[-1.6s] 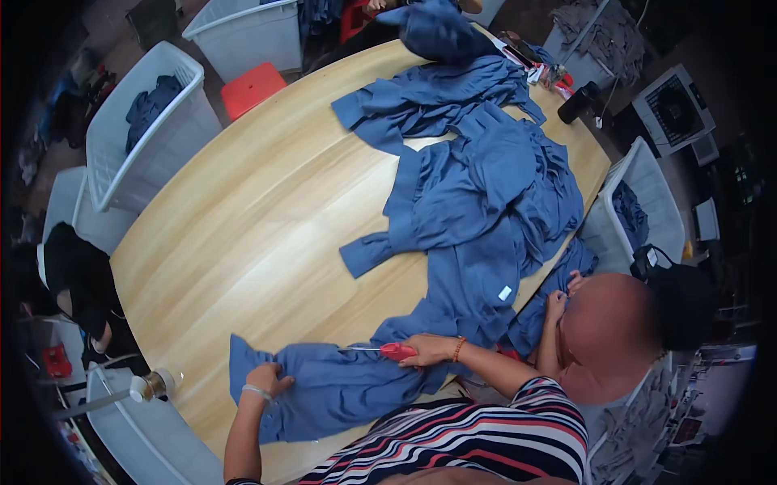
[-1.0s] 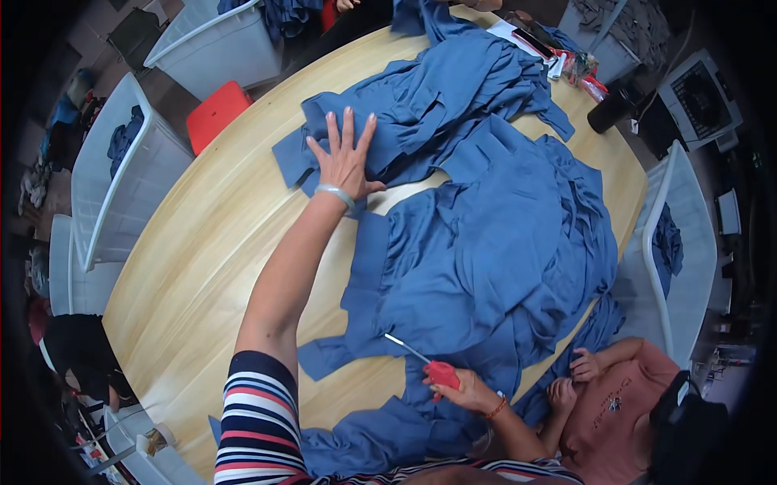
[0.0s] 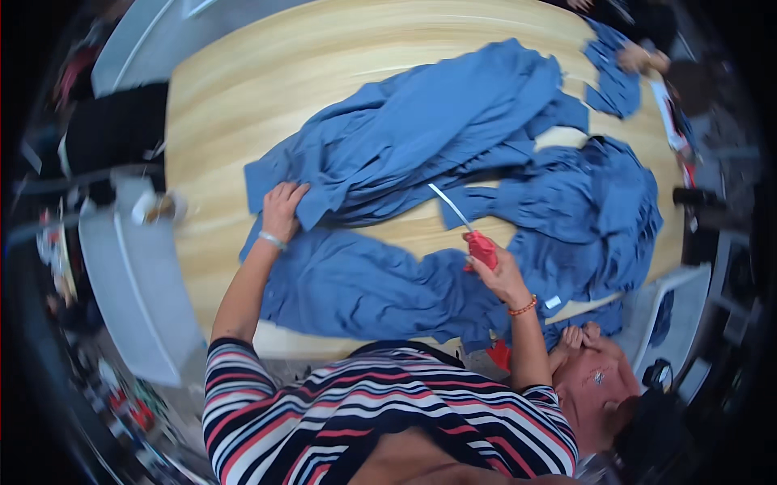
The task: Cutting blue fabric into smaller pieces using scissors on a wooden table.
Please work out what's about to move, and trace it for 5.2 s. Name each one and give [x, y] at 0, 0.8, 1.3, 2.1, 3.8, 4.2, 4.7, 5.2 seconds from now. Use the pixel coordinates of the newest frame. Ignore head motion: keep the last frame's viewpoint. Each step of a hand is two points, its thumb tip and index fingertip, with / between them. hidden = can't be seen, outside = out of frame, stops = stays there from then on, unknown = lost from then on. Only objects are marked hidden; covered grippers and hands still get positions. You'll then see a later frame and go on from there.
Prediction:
red-handled scissors: [471, 234] [405, 239] [385, 256] [389, 220] hidden hidden [397, 306] [363, 231]
blue shirt: [419, 127] [333, 148] [343, 140] [356, 134] [297, 270] [339, 359] [366, 297] [366, 297]
blue shirt: hidden hidden hidden hidden [279, 202] [279, 202] [279, 202] [300, 190]
left hand: [295, 203]/[306, 184] [325, 194]/[318, 185] [330, 199]/[338, 196] [322, 162]/[322, 166] [287, 456]/[281, 439] [250, 409]/[249, 383] [279, 254]/[269, 246] [300, 267]/[293, 265]
right hand: [471, 259]/[470, 239] [412, 266]/[414, 240] [400, 276]/[401, 258] [402, 249]/[404, 226] [438, 230]/[434, 205] [479, 360]/[480, 338] [412, 329]/[405, 301] [377, 254]/[374, 230]

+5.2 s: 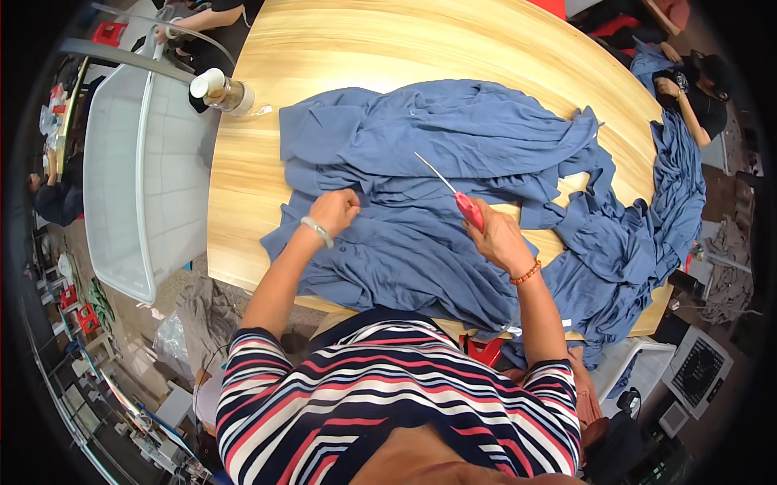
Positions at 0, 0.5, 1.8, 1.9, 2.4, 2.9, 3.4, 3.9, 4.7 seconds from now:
red-handled scissors: [459, 198] [485, 202] [474, 253] [483, 245] [488, 225] [483, 216] [473, 216] [474, 220] [433, 182]
blue shirt: [437, 133] [443, 130] [469, 138] [471, 138] [474, 134] [471, 132] [466, 127] [451, 128] [464, 318]
left hand: [361, 210]/[352, 206] [340, 138]/[336, 124] [422, 187]/[420, 185] [429, 181]/[417, 170] [408, 143]/[409, 143] [416, 162]/[416, 166] [406, 144]/[409, 147] [400, 165]/[397, 168] [241, 456]/[248, 454]
right hand: [466, 224]/[470, 201] [489, 227]/[491, 203] [479, 279]/[485, 261] [488, 271]/[494, 253] [493, 249]/[498, 230] [488, 243]/[494, 226] [481, 241]/[487, 224] [481, 244]/[486, 225] [441, 210]/[445, 176]

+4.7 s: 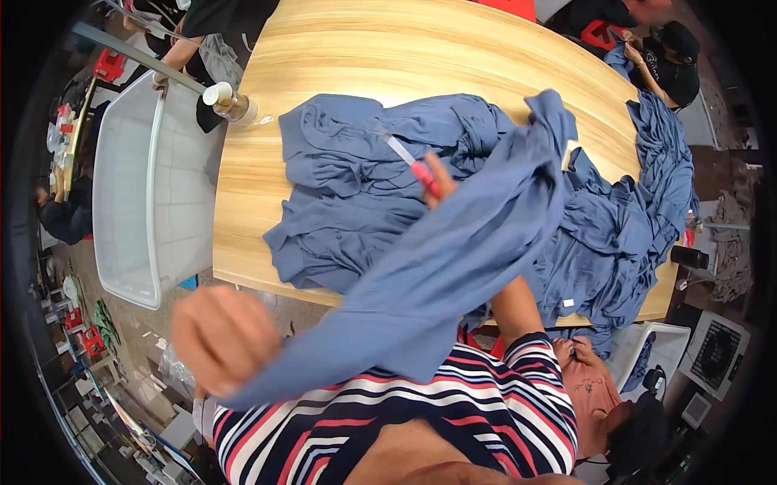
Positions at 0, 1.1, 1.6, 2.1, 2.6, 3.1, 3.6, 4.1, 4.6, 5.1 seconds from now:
red-handled scissors: [416, 167] [454, 252] [412, 228] [415, 224] [409, 205] [387, 195] [368, 203] [438, 139] [482, 234] [433, 143]
blue shirt: [449, 261] [374, 250] [374, 250] [374, 250] [374, 250] [374, 250] [374, 250] [374, 250] hidden hidden
blue shirt: [395, 139] [405, 147] [399, 150] [403, 149] [400, 148] [393, 146] [391, 145] [366, 247] [383, 242] [386, 247]
blue shirt: hidden hidden hidden hidden hidden hidden hidden [323, 137] [323, 137] [363, 150]
left hand: [214, 385]/[223, 387] [356, 172]/[342, 168] [337, 170]/[343, 172] [348, 198]/[349, 198] [339, 168]/[336, 173] [314, 160]/[315, 163] [313, 163]/[315, 167] [273, 376]/[278, 356] [284, 256]/[275, 264] [318, 126]/[327, 115]
right hand: [426, 191]/[428, 162] [467, 273]/[461, 245] [428, 250]/[426, 228] [430, 244]/[427, 224] [423, 227]/[424, 205] [403, 215]/[402, 197] [387, 222]/[388, 201] [444, 166]/[444, 142] [489, 252]/[491, 235] [433, 165]/[434, 157]

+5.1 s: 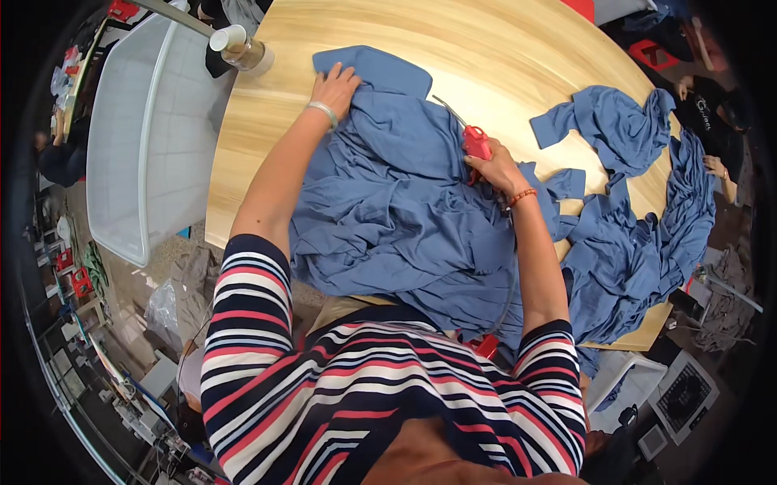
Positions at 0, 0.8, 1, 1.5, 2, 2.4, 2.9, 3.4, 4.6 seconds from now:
red-handled scissors: [470, 132] [450, 139] [514, 146] [477, 252] [435, 288] [443, 233] [422, 231] [547, 227] [588, 249]
blue shirt: [398, 133] [387, 145] [394, 167] [421, 184] [426, 189] [429, 186] [417, 170] [480, 218] [480, 218]
blue shirt: [616, 127] [616, 127] [616, 127] [616, 127] [616, 127] [616, 127] [616, 127] [616, 127] [551, 148]
left hand: [343, 88]/[356, 77] [317, 211]/[309, 193] [344, 246]/[341, 209] [384, 222]/[384, 216] [375, 221]/[371, 216] [381, 163]/[377, 165] [356, 181]/[345, 186] [458, 133]/[467, 100] [512, 286]/[505, 276]
right hand: [465, 157]/[467, 147] [457, 167]/[462, 139] [512, 173]/[513, 149] [480, 276]/[484, 254] [450, 305]/[457, 287] [452, 257]/[466, 248] [437, 260]/[447, 245] [539, 242]/[546, 233] [577, 261]/[580, 260]

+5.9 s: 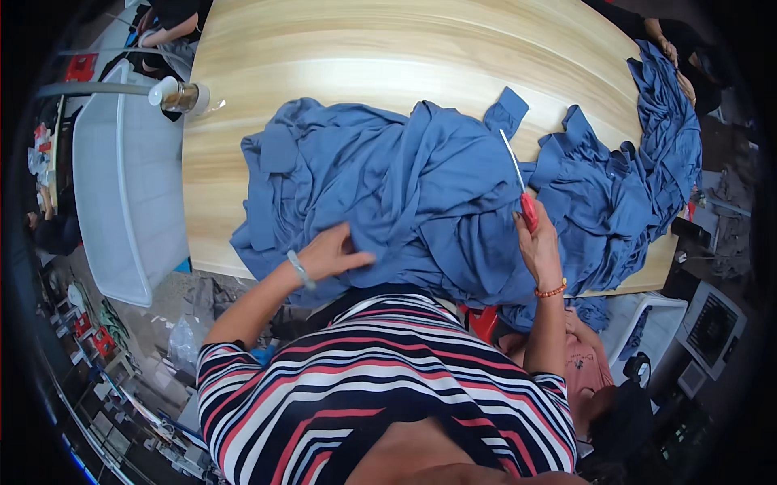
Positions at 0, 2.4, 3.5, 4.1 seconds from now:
red-handled scissors: [526, 198] [438, 206] [408, 228] hidden
blue shirt: [395, 176] [368, 155] [419, 150] [628, 238]
left hand: [368, 264]/[357, 236] [366, 142]/[371, 149] [355, 177]/[361, 147] [523, 318]/[545, 300]
right hand: [518, 216]/[524, 199] [443, 233]/[451, 210] [423, 247]/[435, 232] [608, 291]/[619, 287]

